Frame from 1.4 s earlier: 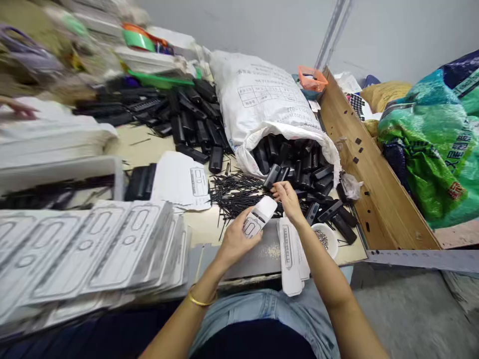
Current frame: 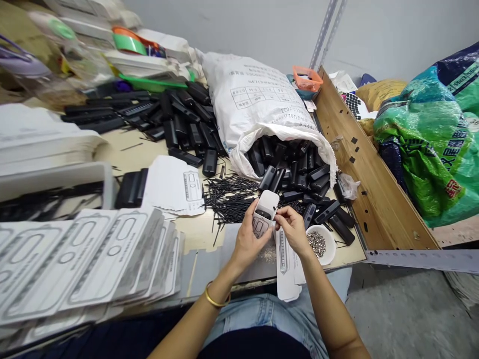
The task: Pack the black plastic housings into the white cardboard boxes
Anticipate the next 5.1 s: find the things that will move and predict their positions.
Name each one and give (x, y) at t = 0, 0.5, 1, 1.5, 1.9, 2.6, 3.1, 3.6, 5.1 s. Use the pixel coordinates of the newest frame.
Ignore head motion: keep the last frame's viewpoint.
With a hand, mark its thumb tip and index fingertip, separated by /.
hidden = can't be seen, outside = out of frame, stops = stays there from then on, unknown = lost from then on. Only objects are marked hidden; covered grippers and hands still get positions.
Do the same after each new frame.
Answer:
white cardboard box: (263, 215) (269, 227) (267, 225) (188, 227) (73, 229) stops
white cardboard box: (287, 261) (287, 261) (287, 261) (287, 261) (287, 261) (287, 261) (287, 261) (287, 261) (292, 270)
black plastic housing: (266, 179) (266, 179) (266, 179) (266, 179) (268, 177) (275, 220) (273, 224) (272, 224) (258, 196)
left hand: (271, 225)/(257, 200) (275, 236)/(269, 212) (278, 233)/(269, 211) unknown
right hand: (279, 213)/(278, 215) (275, 218)/(273, 217) (273, 228)/(267, 223) (320, 227)/(315, 227) (315, 242)/(312, 245) (310, 236)/(310, 235) (297, 234)/(298, 233) (294, 235)/(291, 236) (314, 224)/(313, 228)

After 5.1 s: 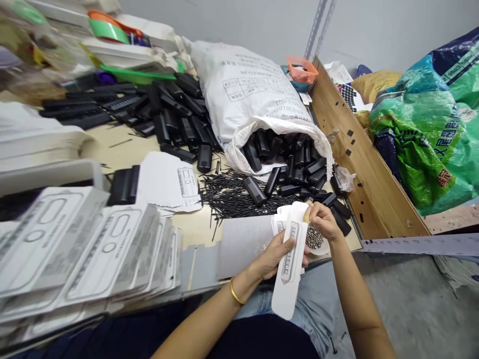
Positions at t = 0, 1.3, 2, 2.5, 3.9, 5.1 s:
white cardboard box: (290, 261) (278, 256) (273, 249) (247, 216) (268, 222) (159, 197)
black plastic housing: (254, 190) (254, 190) (254, 190) (278, 175) hidden hidden
left hand: (296, 237)/(304, 232) (290, 235)/(270, 208) (271, 237)/(270, 220) (256, 228)/(244, 207) (273, 230)/(266, 203) (196, 202)/(169, 196)
right hand: (310, 216)/(310, 220) (291, 216)/(286, 218) (277, 205)/(275, 206) (284, 184)/(283, 176) (286, 219)/(277, 223) (300, 214)/(293, 211)

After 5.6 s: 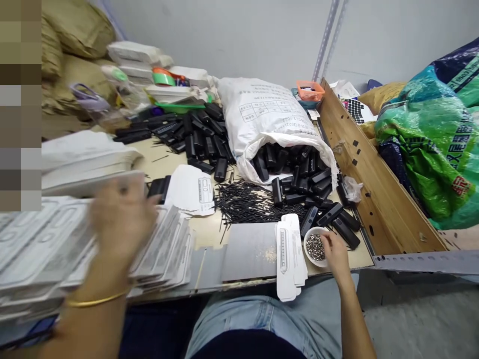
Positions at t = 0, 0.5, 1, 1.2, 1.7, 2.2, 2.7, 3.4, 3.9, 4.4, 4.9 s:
white cardboard box: (289, 257) (289, 257) (289, 257) (289, 257) (289, 257) (289, 257) (289, 257) (282, 262) (272, 265) (268, 268) (248, 241)
black plastic housing: (277, 191) (278, 189) (273, 223) (272, 225) (271, 227) (270, 229) (261, 208) (266, 201) stops
left hand: (189, 194)/(183, 182) (288, 191)/(278, 177) (275, 216)/(274, 212) (273, 218)/(275, 214) (271, 220)/(274, 215) (269, 221)/(272, 219) (271, 213)/(266, 204) (287, 239)/(294, 225) (282, 231)/(272, 217) (277, 229)/(263, 213) (256, 240)/(250, 225)
right hand: (322, 238)/(318, 237) (319, 240)/(316, 241) (299, 237)/(298, 235) (292, 236)/(290, 234) (290, 235)/(286, 237) (288, 235)/(285, 237) (296, 237)/(293, 226) (302, 219)/(304, 222) (288, 224)/(288, 224) (286, 227)/(285, 227) (264, 206)/(266, 206)

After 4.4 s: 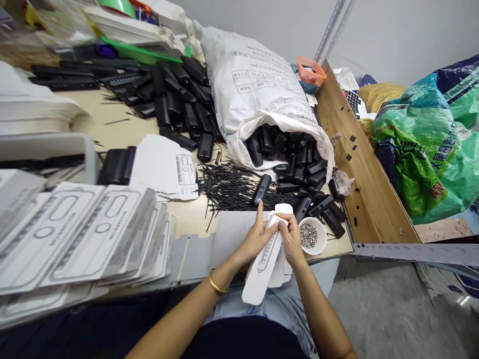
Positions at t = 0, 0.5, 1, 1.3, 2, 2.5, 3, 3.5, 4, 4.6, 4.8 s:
white cardboard box: (265, 259) (246, 233) (244, 214) (246, 211) (265, 212) (265, 215) (265, 213) (66, 184) stops
black plastic housing: (261, 189) (261, 188) (273, 204) (253, 200) hidden hidden hidden hidden hidden hidden hidden
black plastic housing: (302, 209) (302, 209) (302, 209) (302, 209) (302, 209) (302, 209) (302, 209) (302, 209) (307, 198) (262, 200) (263, 207)
left hand: (275, 220)/(257, 201) (251, 230)/(245, 215) (246, 225)/(247, 203) (251, 222)/(246, 198) (267, 223)/(265, 199) (272, 224)/(260, 196) (271, 222)/(262, 199) (224, 188)/(210, 165) (303, 205)/(301, 196) (259, 195)/(258, 190) (256, 201)/(263, 196)
right hand: (283, 218)/(281, 217) (259, 194)/(260, 194) (278, 203)/(277, 194) (270, 194)/(271, 195) (278, 204)/(281, 199) (268, 218)/(266, 211) (268, 217)/(263, 211) (308, 230)/(306, 231) (310, 229)/(306, 229) (296, 217)/(297, 216) (291, 222)/(291, 221)

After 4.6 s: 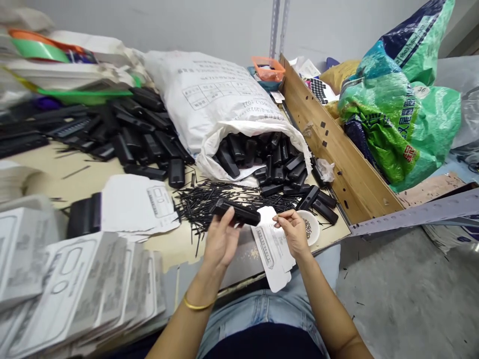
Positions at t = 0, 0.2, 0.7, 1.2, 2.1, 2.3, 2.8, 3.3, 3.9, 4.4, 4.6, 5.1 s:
white cardboard box: (272, 250) (272, 250) (272, 250) (272, 250) (265, 262) (270, 258) (264, 263) (268, 242) (235, 234) (224, 227) (238, 224) (245, 220)
black plastic housing: (237, 212) (244, 217) (246, 220) (232, 237) (241, 202) (241, 202) (241, 202) (241, 202) (256, 198) (217, 231) (231, 224) (240, 220)
left hand: (234, 208)/(233, 203) (237, 214)/(243, 206) (245, 216)/(245, 212) (236, 236)/(228, 225) (270, 231)/(272, 214) (269, 226)/(269, 216) (270, 231)/(249, 209) (264, 241)/(257, 217) (247, 235)/(236, 209) (231, 236)/(219, 209) (244, 231)/(232, 205) (253, 226)/(238, 204)
right hand: (279, 218)/(280, 217) (276, 225)/(276, 224) (274, 228)/(271, 232) (277, 229)/(277, 225) (279, 216)/(283, 215) (277, 213)/(270, 216) (266, 212)/(266, 217) (276, 205)/(272, 209) (272, 201)/(268, 191) (266, 206)/(264, 208) (267, 203)/(266, 205) (255, 214)/(253, 217)

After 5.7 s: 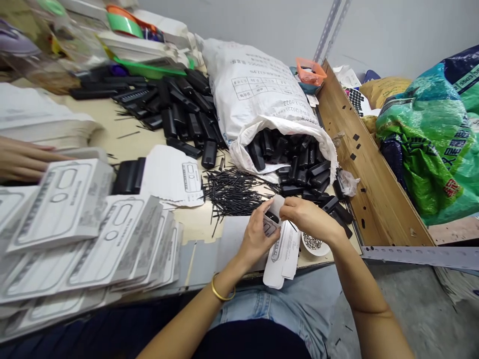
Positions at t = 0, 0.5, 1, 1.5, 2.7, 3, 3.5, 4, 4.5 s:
white cardboard box: (272, 216) (270, 215) (268, 215) (268, 223) (102, 209) (61, 230) hidden hidden hidden
black plastic housing: hidden hidden hidden hidden hidden hidden (295, 191) (295, 190) (283, 209)
left hand: (278, 227)/(273, 201) (276, 224)/(268, 198) (275, 225)/(263, 199) (275, 232)/(269, 213) (145, 201)/(120, 174) (124, 221)/(104, 181) (272, 203)/(276, 191) (284, 192)/(290, 187) (277, 196)/(279, 197)
right hand: (283, 212)/(284, 223) (290, 208)/(277, 199) (287, 203)/(288, 200) (274, 211)/(271, 210) (283, 223)/(281, 217) (278, 226)/(275, 223) (311, 231)/(307, 231) (308, 233)/(304, 233) (313, 230)/(311, 229)

